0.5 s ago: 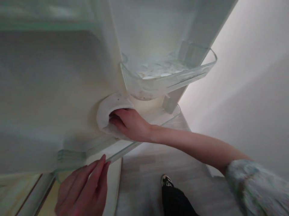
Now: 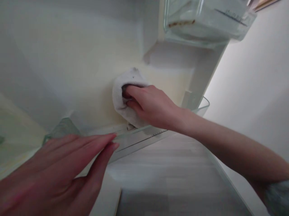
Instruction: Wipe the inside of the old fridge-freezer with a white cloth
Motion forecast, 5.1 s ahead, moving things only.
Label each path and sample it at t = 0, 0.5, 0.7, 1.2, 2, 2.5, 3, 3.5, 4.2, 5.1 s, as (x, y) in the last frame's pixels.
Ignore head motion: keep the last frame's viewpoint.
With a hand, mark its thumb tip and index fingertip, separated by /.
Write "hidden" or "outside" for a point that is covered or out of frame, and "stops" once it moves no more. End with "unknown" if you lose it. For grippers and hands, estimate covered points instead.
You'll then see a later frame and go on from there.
white cloth: (126, 96) (129, 100) (118, 88) (115, 3) (76, 91) (87, 38) (136, 114) (118, 87) (133, 88) (162, 95)
white fridge door with clear shelves: (142, 54) (127, 17) outside (141, 23) (146, 29) (150, 19) (143, 31) (147, 30) (146, 28) (146, 31)
right hand: (131, 100)/(127, 102) (131, 98)/(130, 101) (107, 68)/(97, 67) (96, 15)/(86, 18) (59, 78)/(53, 77) (83, 24)/(84, 33) (141, 111)/(140, 113) (124, 77)/(120, 82) (146, 99)/(139, 97) (167, 87)/(163, 88)

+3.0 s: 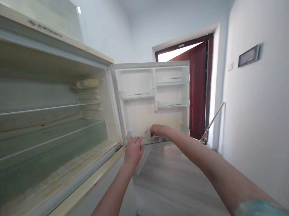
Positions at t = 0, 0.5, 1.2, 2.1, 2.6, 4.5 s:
white cloth: (151, 134) (145, 122) (151, 122) (166, 126) (170, 132) (149, 136)
right hand: (153, 133)/(153, 134) (147, 119)/(146, 120) (157, 127)/(154, 126) (168, 122)/(166, 122) (173, 128)/(171, 129) (154, 140)/(153, 140)

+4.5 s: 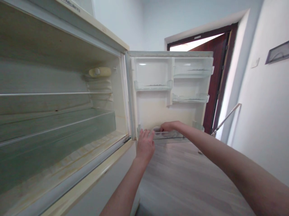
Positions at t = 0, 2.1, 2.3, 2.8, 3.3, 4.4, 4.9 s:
white cloth: (158, 131) (275, 185) outside hidden outside outside outside
white fridge door with clear shelves: (171, 98) (174, 105) (167, 112) (34, 103) (60, 102) (53, 106) (53, 106)
freezer door with ribbed cream lining: (106, 186) (106, 186) (106, 186) (106, 186) outside (127, 191) (160, 180)
left hand: (150, 140)/(154, 132) outside outside outside outside outside outside
right hand: (164, 135)/(162, 136) (228, 151)/(232, 148) (217, 205)/(224, 180) unknown

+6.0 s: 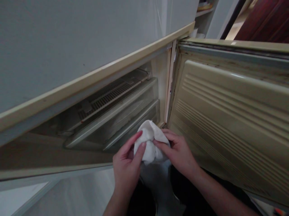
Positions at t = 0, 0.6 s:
white cloth: (151, 143) (166, 164)
right hand: (155, 142)/(152, 139) (183, 117)/(166, 132)

